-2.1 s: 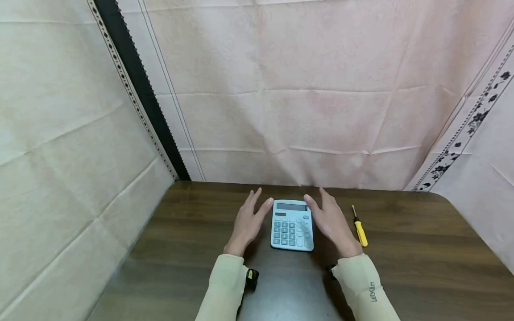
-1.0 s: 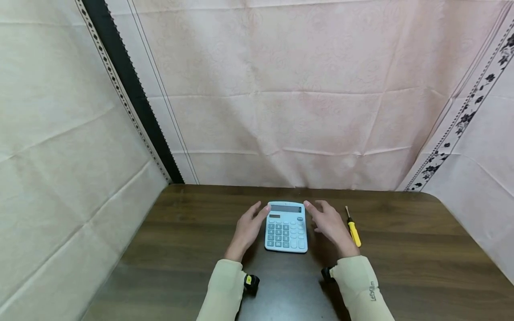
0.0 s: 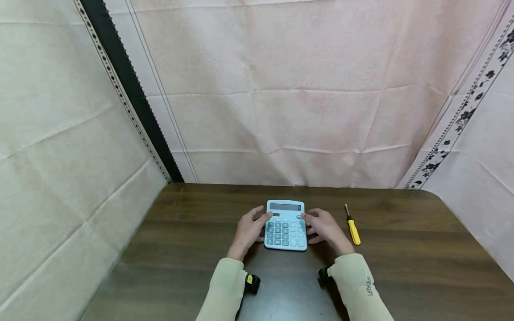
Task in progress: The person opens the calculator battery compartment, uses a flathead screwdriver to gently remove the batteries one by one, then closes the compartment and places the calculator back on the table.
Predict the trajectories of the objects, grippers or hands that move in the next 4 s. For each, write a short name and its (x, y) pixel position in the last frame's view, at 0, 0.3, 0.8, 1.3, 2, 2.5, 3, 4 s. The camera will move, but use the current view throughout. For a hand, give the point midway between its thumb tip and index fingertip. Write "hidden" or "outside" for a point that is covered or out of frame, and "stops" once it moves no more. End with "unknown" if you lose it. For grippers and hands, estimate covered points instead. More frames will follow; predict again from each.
light blue calculator: (285, 225) (286, 226) (286, 226) (285, 226) (286, 223) (285, 218) (284, 215) (285, 212)
left hand: (264, 209) (265, 211) (264, 216) (264, 220) (265, 214) (265, 209) (262, 204) (261, 199)
right hand: (303, 214) (301, 217) (302, 220) (301, 221) (303, 216) (304, 210) (305, 206) (307, 200)

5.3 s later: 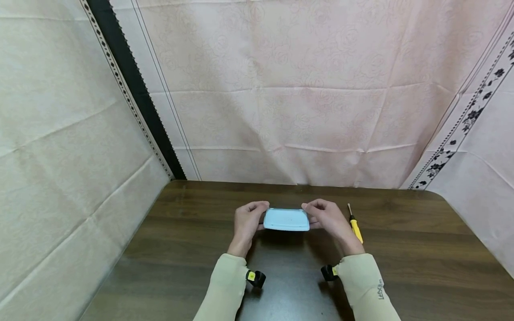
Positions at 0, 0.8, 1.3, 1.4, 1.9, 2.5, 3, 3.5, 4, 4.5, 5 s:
left hand: (267, 204) (270, 212) (271, 216) stops
right hand: (301, 207) (301, 216) (300, 218) (300, 219) (300, 220) (300, 221) (299, 221) (296, 217) (285, 227) stops

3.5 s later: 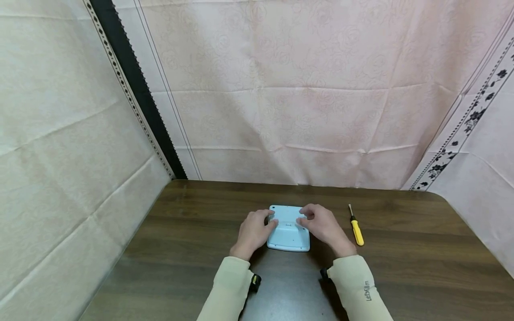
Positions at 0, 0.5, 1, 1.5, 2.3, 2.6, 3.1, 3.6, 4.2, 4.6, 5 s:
light blue battery cover: (289, 230) (285, 229) (285, 229) (285, 229) (285, 229) (285, 229) (288, 229) (289, 225) (297, 221) (302, 221) (307, 221)
right hand: (297, 218) (286, 227) (286, 228) (286, 228) (287, 227) (286, 227) (286, 224) (289, 219) (298, 215) (302, 215) (307, 215)

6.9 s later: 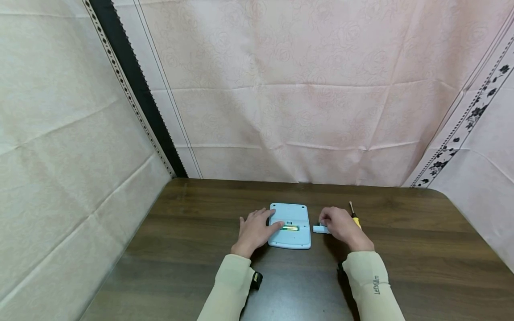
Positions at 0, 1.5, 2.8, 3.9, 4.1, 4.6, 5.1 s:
yellow-handled screwdriver: (357, 221) hidden (357, 224) (356, 217) (358, 213) (359, 207) (359, 202)
right hand: (321, 223) (330, 216) (356, 229) (362, 227) (363, 222) (364, 211) (362, 199)

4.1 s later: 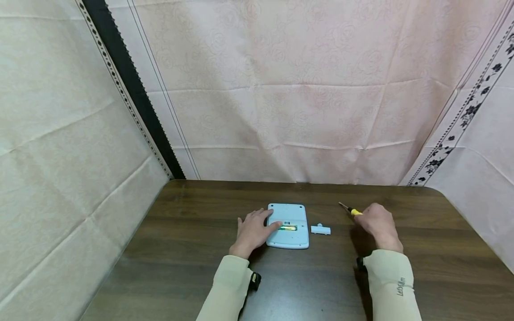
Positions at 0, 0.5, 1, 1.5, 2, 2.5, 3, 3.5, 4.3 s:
yellow-handled screwdriver: (355, 212) (356, 206) (356, 201) (353, 199) (350, 199) (339, 197) (327, 198) (316, 200) (304, 206)
right hand: (360, 221) (361, 210) (359, 198) (354, 194) (352, 190) (341, 188) (329, 188) (318, 191) (306, 197)

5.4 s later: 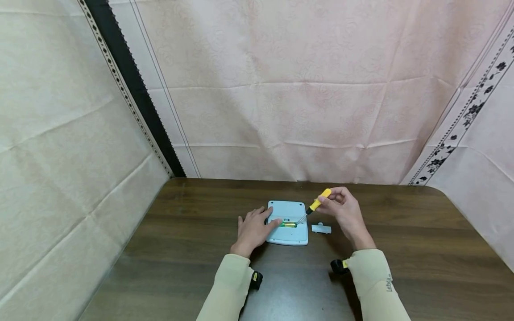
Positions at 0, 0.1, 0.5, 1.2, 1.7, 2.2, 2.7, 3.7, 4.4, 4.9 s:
yellow-handled screwdriver: (316, 204) (317, 205) (313, 203) (299, 205) (300, 206) (311, 203) (315, 202) (330, 194) (346, 195) (349, 198)
right hand: (321, 196) (322, 196) (316, 194) (297, 199) (298, 199) (314, 194) (319, 193) (334, 188) (349, 190) (353, 192)

